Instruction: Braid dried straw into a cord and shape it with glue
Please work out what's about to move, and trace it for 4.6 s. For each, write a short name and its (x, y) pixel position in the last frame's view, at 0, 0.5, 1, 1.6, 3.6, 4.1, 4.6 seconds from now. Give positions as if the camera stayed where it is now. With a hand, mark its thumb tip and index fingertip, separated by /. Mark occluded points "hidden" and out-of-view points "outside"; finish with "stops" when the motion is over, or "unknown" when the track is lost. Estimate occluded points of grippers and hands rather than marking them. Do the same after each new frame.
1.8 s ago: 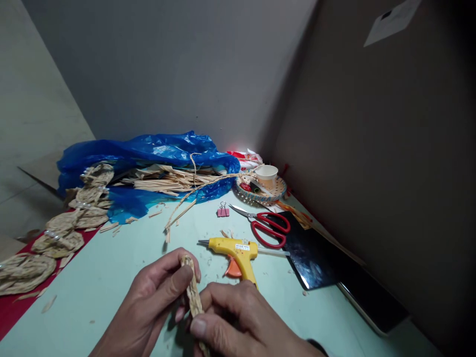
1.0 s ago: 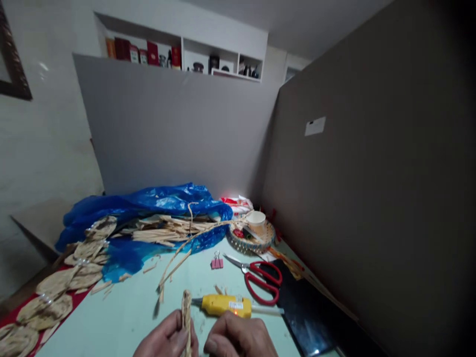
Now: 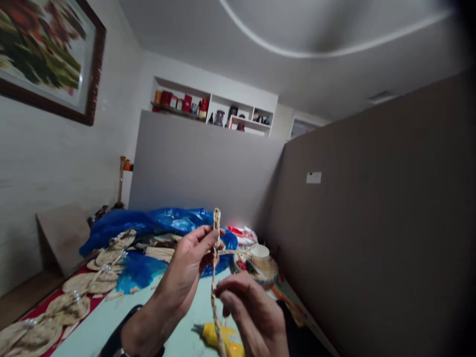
braided straw cord: (216, 263) (205, 252) (213, 250) (216, 245) (203, 316) (191, 312) (233, 311)
left hand: (221, 230)/(221, 234) (208, 226)/(207, 229) (216, 235)/(216, 235) (231, 242)/(220, 241) (208, 326)/(209, 331) (200, 322)/(203, 329) (235, 317)/(238, 344)
right hand: (224, 288)/(215, 294) (208, 273)/(209, 259) (221, 264)/(217, 266) (219, 267)/(217, 275) unknown

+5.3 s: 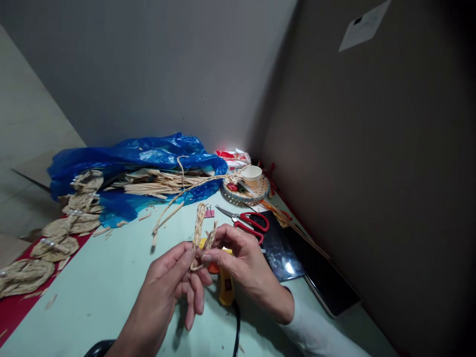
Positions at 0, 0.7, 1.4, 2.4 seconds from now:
braided straw cord: (199, 240) (202, 241) (212, 236) (214, 237)
left hand: (203, 246)/(206, 265) (205, 249)/(198, 264) (197, 258)/(198, 256) (185, 263)/(198, 246)
right hand: (200, 252)/(210, 252) (195, 257)/(206, 252) (201, 249)/(209, 247) (207, 245)/(210, 233)

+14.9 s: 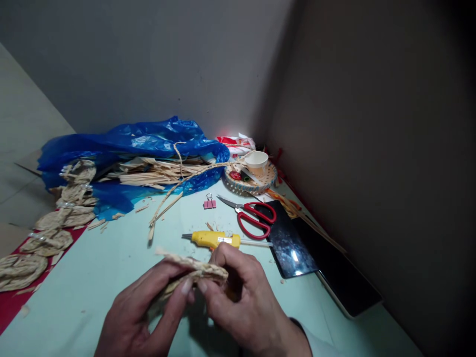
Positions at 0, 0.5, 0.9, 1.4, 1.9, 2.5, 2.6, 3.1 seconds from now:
braided straw cord: (195, 273) (159, 240) (155, 258) (168, 255) (151, 261) (168, 253) (166, 254) (161, 261)
left hand: (188, 278)/(199, 270) (155, 244)/(164, 250) (154, 251)/(158, 270) (156, 263)/(150, 288) (156, 267)/(164, 273) (156, 269)/(164, 279) (153, 269)/(166, 262) (135, 276)/(154, 267)
right hand: (201, 279)/(219, 287) (152, 246)/(169, 256) (153, 253)/(164, 265) (158, 260)/(169, 272) (152, 253)/(163, 261) (160, 255)/(167, 263) (163, 250)/(169, 259) (146, 266)/(147, 277)

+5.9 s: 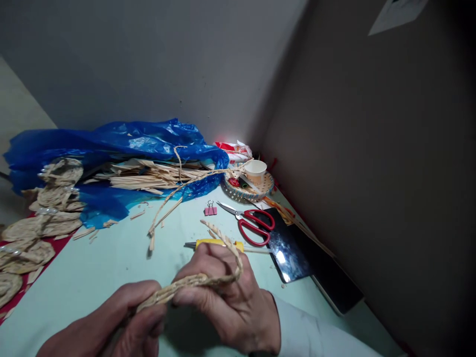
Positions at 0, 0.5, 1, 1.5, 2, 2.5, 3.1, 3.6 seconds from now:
braided straw cord: (193, 282) (190, 288) (150, 274) (143, 276) (147, 264) (146, 260) (153, 266) (166, 266)
right hand: (175, 294)/(173, 309) (180, 293)/(174, 299) (156, 301)/(158, 290) (154, 305)/(156, 303) (161, 286)/(159, 289) (159, 285)/(166, 284) (146, 307)/(174, 287) (152, 306)/(175, 269)

